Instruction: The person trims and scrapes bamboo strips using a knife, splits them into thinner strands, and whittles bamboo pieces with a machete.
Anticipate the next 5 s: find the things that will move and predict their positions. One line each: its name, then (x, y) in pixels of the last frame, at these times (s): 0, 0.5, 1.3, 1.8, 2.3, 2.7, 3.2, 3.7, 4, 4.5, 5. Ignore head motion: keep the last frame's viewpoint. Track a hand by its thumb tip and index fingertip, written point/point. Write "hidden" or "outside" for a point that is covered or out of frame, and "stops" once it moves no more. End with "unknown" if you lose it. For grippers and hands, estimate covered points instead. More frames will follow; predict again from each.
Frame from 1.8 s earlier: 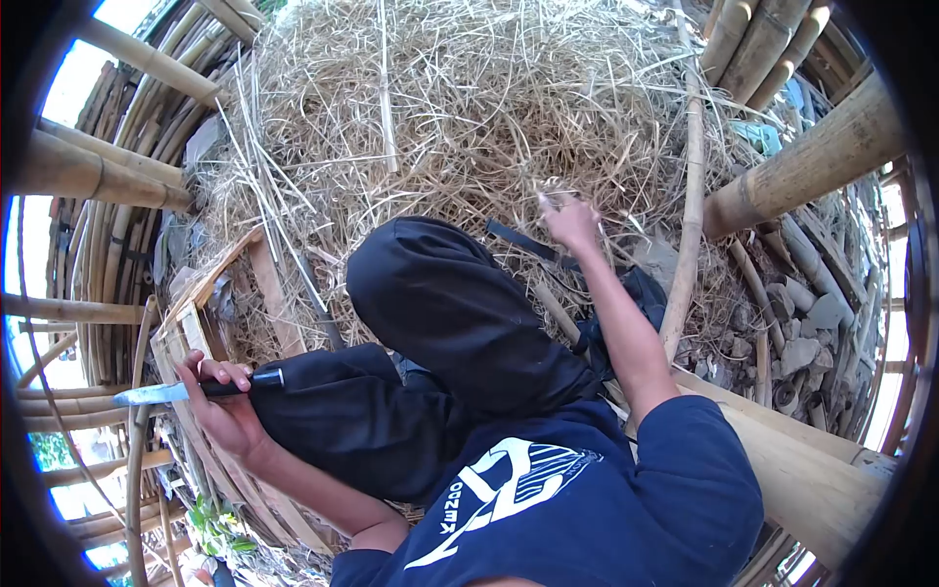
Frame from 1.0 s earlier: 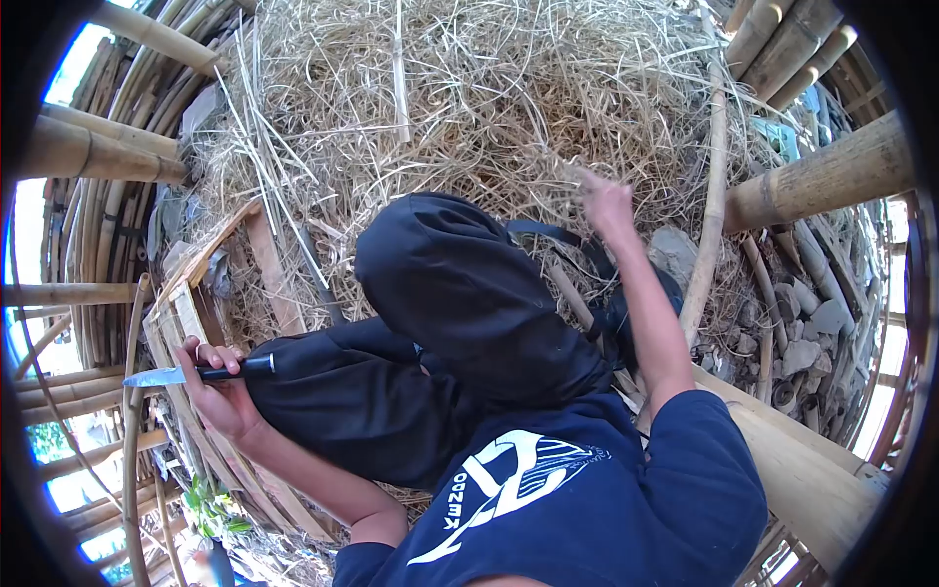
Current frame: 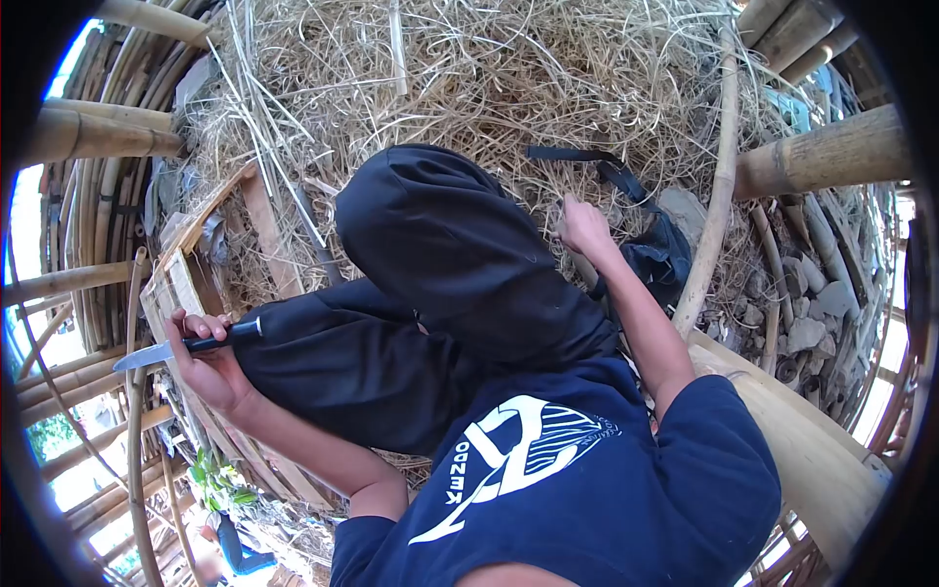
small black-handled knife: (186, 345) (187, 350) (188, 358) (187, 366) (183, 359) (185, 348) (187, 342) (190, 347) (193, 347) (191, 348) (190, 359)
right hand: (550, 230)/(566, 218) (559, 233)/(566, 228) (555, 223)/(562, 222) (549, 151)/(552, 142) (542, 20)/(549, 14) outside outside outside outside outside outside

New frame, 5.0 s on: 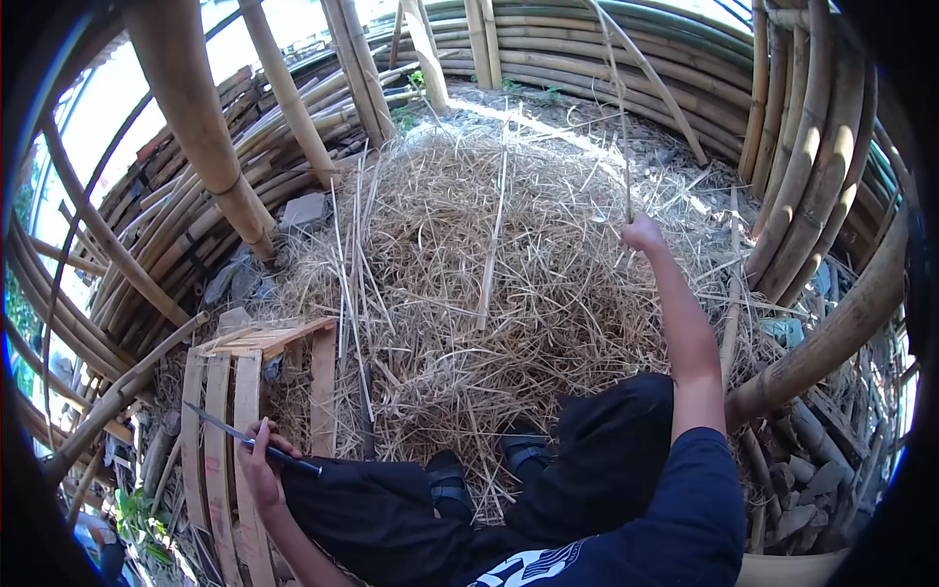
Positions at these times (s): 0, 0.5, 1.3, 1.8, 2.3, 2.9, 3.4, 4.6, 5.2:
small black-handled knife: (251, 440) (243, 447) (399, 435) (408, 432) (397, 432) (451, 394) (424, 419) (509, 299) (433, 437)
long thin bamboo strip: (621, 117) (502, 181) (400, 340) (395, 339) (393, 341) (398, 345) (407, 330) (454, 297) (420, 344)
left hand: (259, 422)/(268, 426) (250, 429)/(265, 434) (404, 427)/(437, 431) (412, 423)/(444, 419) (370, 434)/(443, 409) (422, 426)/(410, 411) (426, 433)/(437, 430) (430, 447)/(442, 434) (427, 445)/(428, 437)
right hand: (631, 228)/(632, 230) (542, 236)/(544, 251) (431, 439)/(426, 436) (431, 473)/(431, 441) (432, 467)/(431, 451) (442, 407)/(448, 414) (446, 428)/(456, 415) (507, 307)/(524, 323) (451, 440)/(467, 430)

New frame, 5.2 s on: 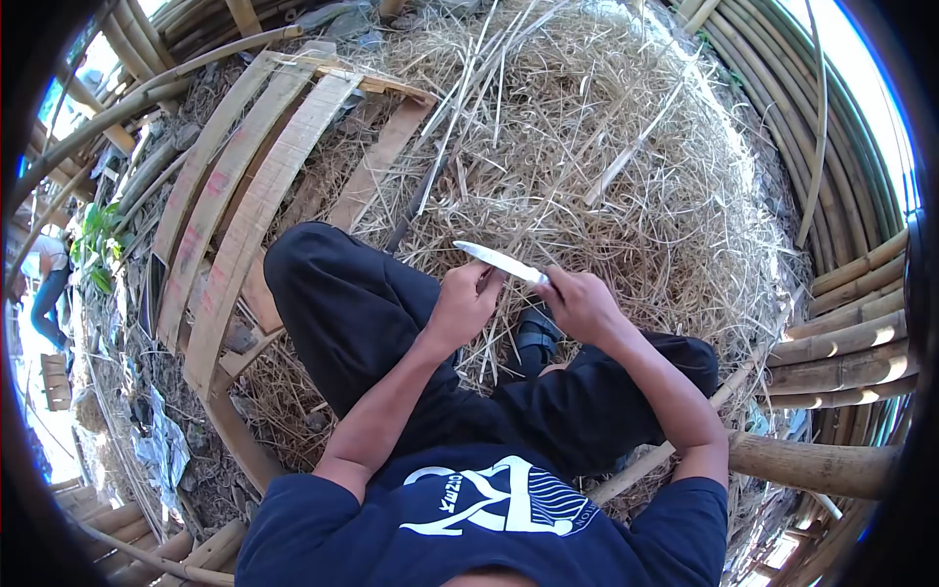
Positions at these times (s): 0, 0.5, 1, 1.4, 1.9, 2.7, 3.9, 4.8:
small black-handled knife: (516, 270) (524, 271) (723, 215) (638, 206) (610, 231) (530, 246) (552, 235) (515, 282)
long thin bamboo strip: (569, 173) (571, 193) (590, 198) (602, 203) (593, 222) (560, 190) (561, 210) (566, 222)
left hand: (504, 274)/(505, 266) (510, 279)/(511, 276) (491, 301)/(499, 289) (523, 306)/(535, 301) (540, 301)/(540, 287) (509, 275)/(521, 273) (496, 296)/(509, 297) (494, 309)/(505, 313)
right hand: (537, 285)/(553, 285) (542, 283)/(561, 286) (724, 200)/(709, 222) (624, 209)/(608, 221) (580, 231)/(579, 241) (547, 269)/(558, 273) (570, 254)/(573, 259) (534, 296)/(546, 299)

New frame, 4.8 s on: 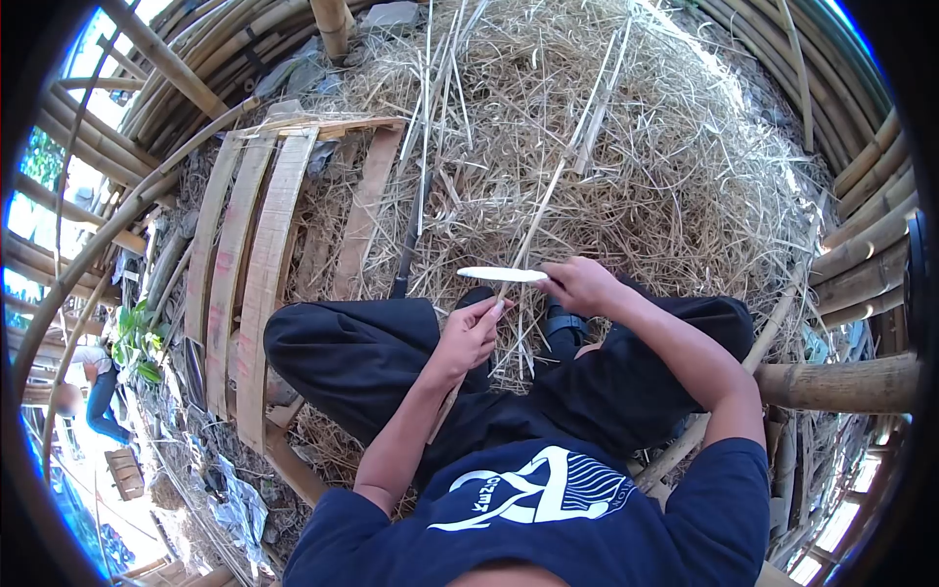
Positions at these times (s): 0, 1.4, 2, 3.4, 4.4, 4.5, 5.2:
small black-handled knife: (516, 276) (509, 293) (503, 299) hidden (569, 289) stops
long thin bamboo strip: (546, 203) (552, 210) (545, 206) (359, 259) (355, 235) (356, 238) (380, 238)
left hand: (499, 308)/(513, 309) (487, 340)/(488, 326) (478, 351)/(483, 340) (259, 318)/(266, 277) (184, 363)/(240, 285) (181, 370)/(242, 290) (183, 388)/(249, 315)
right hand: (538, 284)/(552, 284) (541, 297)/(552, 293) (528, 306)/(543, 299) (487, 276)/(498, 270) (395, 296)/(423, 288) (390, 298)/(421, 291) (385, 291)/(400, 299)

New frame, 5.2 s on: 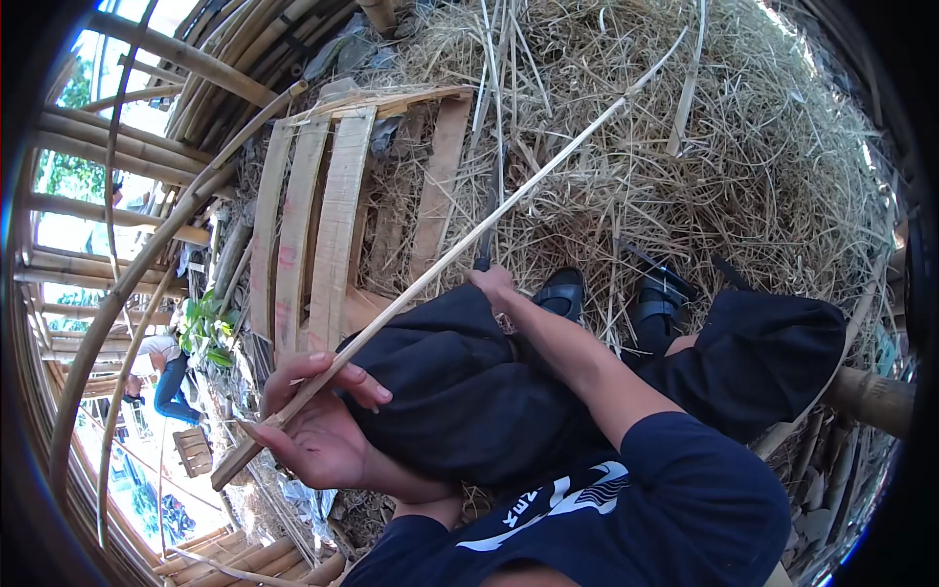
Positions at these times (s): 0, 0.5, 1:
long thin bamboo strip: (462, 247) (455, 224) (359, 132)
dark long-bladed machete: (489, 227) (522, 224) (542, 239)
left hand: (237, 439)/(306, 353) (248, 387)/(305, 316) (119, 364)/(121, 261)
right hand: (465, 274)/(481, 281) (519, 264)/(532, 258) (563, 306)/(566, 299)

